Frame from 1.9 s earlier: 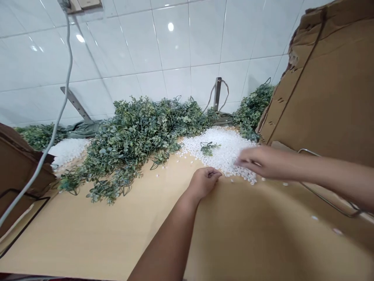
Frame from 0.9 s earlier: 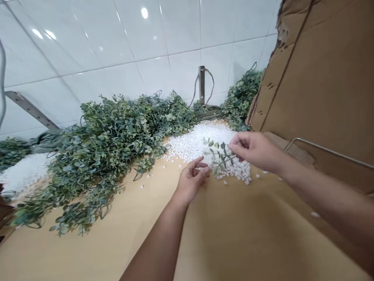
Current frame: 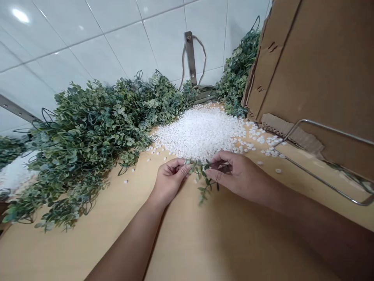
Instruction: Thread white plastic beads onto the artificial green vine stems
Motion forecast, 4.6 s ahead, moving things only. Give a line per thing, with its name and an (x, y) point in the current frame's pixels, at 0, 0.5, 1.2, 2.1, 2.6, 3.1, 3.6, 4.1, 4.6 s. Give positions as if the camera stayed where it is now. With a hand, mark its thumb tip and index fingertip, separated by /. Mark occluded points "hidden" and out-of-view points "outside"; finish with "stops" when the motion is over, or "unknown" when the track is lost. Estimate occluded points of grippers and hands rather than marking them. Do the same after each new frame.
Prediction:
green artificial vine sprig: (206, 180) (208, 189) (219, 179) (209, 209) (206, 205) stops
left hand: (197, 165)/(192, 169) (200, 169)/(197, 167) (192, 170)/(195, 168) (197, 170)/(200, 170) (201, 175)/(200, 171) stops
right hand: (207, 171)/(210, 170) (210, 166)/(211, 159) (214, 156)/(218, 166) (201, 180)/(212, 192) (202, 177)/(207, 189) (204, 179)/(209, 190) (205, 179)/(211, 189) stops

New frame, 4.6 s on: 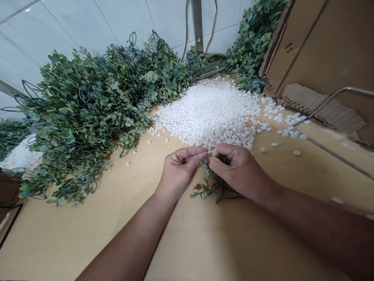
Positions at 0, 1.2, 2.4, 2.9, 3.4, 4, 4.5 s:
green artificial vine sprig: (212, 185) (211, 182) (215, 177) (207, 181) (214, 187) (215, 174) (211, 173)
white plastic bead: hidden hidden (212, 165) (188, 161) (192, 184) (198, 168) (196, 172)
left hand: (210, 155)/(207, 151) (210, 153)/(205, 149) (208, 158)/(202, 157) (202, 162)/(205, 161) (189, 147)/(191, 142) (197, 140)/(195, 137) (209, 150)/(204, 148)
right hand: (210, 160)/(218, 169) (210, 157)/(215, 168) (218, 150)/(213, 170) (200, 164)/(197, 168) (209, 168)/(213, 178) (212, 158)/(213, 167) (209, 157)/(211, 164)

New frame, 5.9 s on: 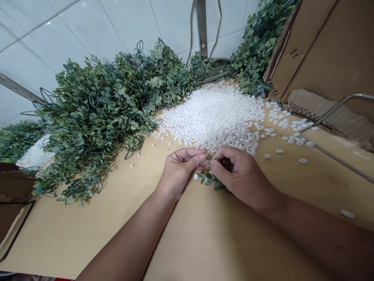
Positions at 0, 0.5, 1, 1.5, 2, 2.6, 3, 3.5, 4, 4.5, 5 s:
green artificial vine sprig: (211, 179) (210, 180) (212, 177) (211, 177) (212, 178) (215, 168) (235, 192) (212, 195) (209, 185) (211, 185) (212, 186)
white plastic bead: (196, 176) (196, 178) (196, 172) (196, 175) (196, 175) (196, 156) hidden hidden hidden hidden hidden
left hand: (213, 155)/(206, 154) (214, 157)/(207, 155) (211, 155)/(207, 152) (211, 160)/(206, 156) (218, 161)/(211, 158) (202, 172)/(202, 172) (204, 164)/(207, 165) (196, 151)/(199, 148) (198, 148)/(200, 144) (205, 155)/(202, 148) (210, 161)/(203, 155)
right hand: (214, 164)/(215, 170) (213, 164)/(211, 170) (212, 160)/(213, 167) (212, 163)/(213, 168) (212, 162)/(213, 169) (212, 153)/(213, 156) (212, 163)/(215, 166) (208, 164)/(219, 176) (211, 157)/(214, 169) (209, 157)/(213, 170) (210, 161)/(209, 167)

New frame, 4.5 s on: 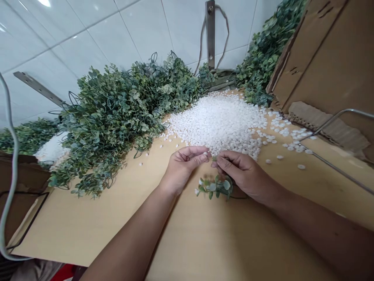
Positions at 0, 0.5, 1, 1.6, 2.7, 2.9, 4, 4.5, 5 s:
left hand: (211, 156)/(208, 151) (216, 162)/(209, 157) (217, 163)/(210, 158) (222, 165)/(215, 161) (222, 157)/(217, 157) (223, 157)/(218, 156) (221, 163)/(225, 163) (213, 165)/(219, 171) (217, 156)/(222, 152)

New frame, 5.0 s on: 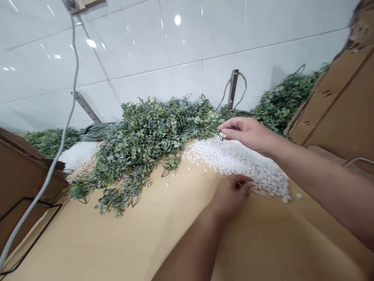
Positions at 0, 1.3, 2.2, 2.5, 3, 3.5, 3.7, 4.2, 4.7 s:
green artificial vine sprig: (216, 126) (274, 194) (263, 206) (266, 204) (264, 197) (265, 201) stops
left hand: (251, 184)/(254, 182) (261, 193)/(262, 200) (244, 178)/(241, 177) (261, 183)/(256, 179) (263, 185)/(258, 181) (268, 191)/(264, 188) (268, 193)/(266, 192) (269, 191)/(264, 189) (271, 192)/(266, 189)
right hand: (220, 130)/(216, 132) (276, 186)/(274, 189) (261, 198)/(261, 203) (265, 196)/(267, 204) (261, 190)/(255, 196) (264, 194)/(265, 202) (265, 196)/(269, 204) (264, 194)/(266, 203) (265, 197)/(270, 205)

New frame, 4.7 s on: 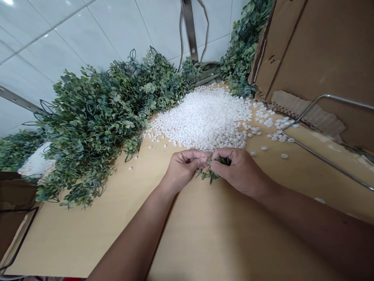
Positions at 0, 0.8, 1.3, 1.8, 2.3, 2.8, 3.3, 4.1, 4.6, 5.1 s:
green artificial vine sprig: (210, 170) (211, 164) (213, 160) (212, 160) (215, 163) (213, 164) (214, 163) (212, 166) (216, 163) (220, 158)
left hand: (214, 159)/(213, 156) (203, 155)/(205, 150) (205, 157)/(201, 157) (194, 155)/(196, 152) (201, 153)/(201, 154) (212, 158)/(208, 154) (209, 158)/(205, 153) (212, 157)/(205, 156) (204, 151)/(205, 150) (215, 164)/(210, 157)
right hand: (212, 164)/(216, 172) (211, 152)/(212, 160) (205, 166)/(205, 160) (210, 155)/(216, 164) (210, 158)/(215, 163) (210, 156)/(213, 161) (210, 157)/(211, 160) (210, 158)/(214, 163) (211, 154)/(213, 158) (213, 152)/(217, 153)

